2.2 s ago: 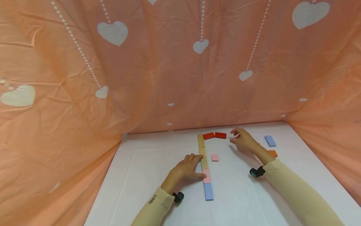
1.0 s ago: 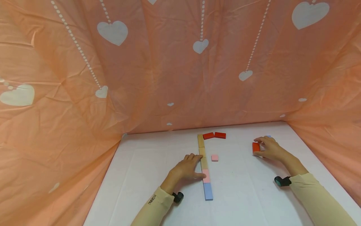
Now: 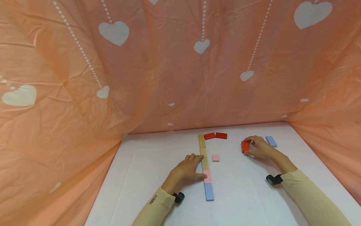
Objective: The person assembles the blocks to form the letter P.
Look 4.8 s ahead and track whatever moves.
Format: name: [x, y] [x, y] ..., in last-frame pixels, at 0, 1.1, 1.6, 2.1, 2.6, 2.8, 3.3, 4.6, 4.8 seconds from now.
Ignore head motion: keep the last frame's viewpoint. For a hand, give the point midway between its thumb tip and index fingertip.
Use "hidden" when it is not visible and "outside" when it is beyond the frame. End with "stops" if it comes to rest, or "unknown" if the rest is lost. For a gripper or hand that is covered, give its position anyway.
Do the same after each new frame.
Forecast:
red rectangular block: [245, 147] [232, 142] stops
right hand: [242, 148] [229, 144] [228, 143] [229, 143] [229, 143] [229, 146] [222, 154] [213, 159] [212, 158]

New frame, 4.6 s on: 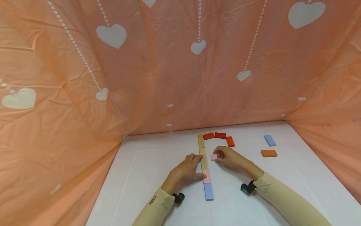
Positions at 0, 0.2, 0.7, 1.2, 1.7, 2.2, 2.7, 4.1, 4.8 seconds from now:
right hand: [212, 159] [211, 158] [208, 157] [207, 156] [207, 156] [217, 155] [234, 153] [264, 154] [262, 155]

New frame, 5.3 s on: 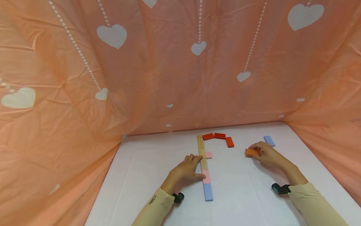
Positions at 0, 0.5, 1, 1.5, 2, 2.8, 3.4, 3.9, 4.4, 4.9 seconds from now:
orange rectangular block: [253, 153] [239, 152] [229, 152] [221, 154] [218, 154] stops
right hand: [249, 154] [236, 153] [226, 154] [219, 155] [215, 155] [214, 155] [220, 150] [236, 145] [252, 139] [260, 138]

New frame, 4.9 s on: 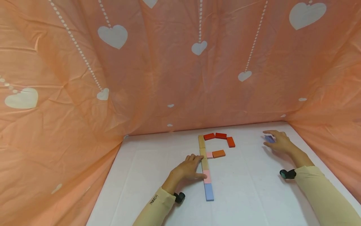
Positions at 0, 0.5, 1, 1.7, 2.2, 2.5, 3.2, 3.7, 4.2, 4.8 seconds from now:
blue rectangular block: [270, 139] [271, 141] [271, 141] [265, 144] [254, 146] [248, 147] [236, 150] [232, 150] stops
right hand: [262, 138] [266, 141] [270, 143] [265, 146] [254, 148] [247, 149] [235, 152] [232, 153] stops

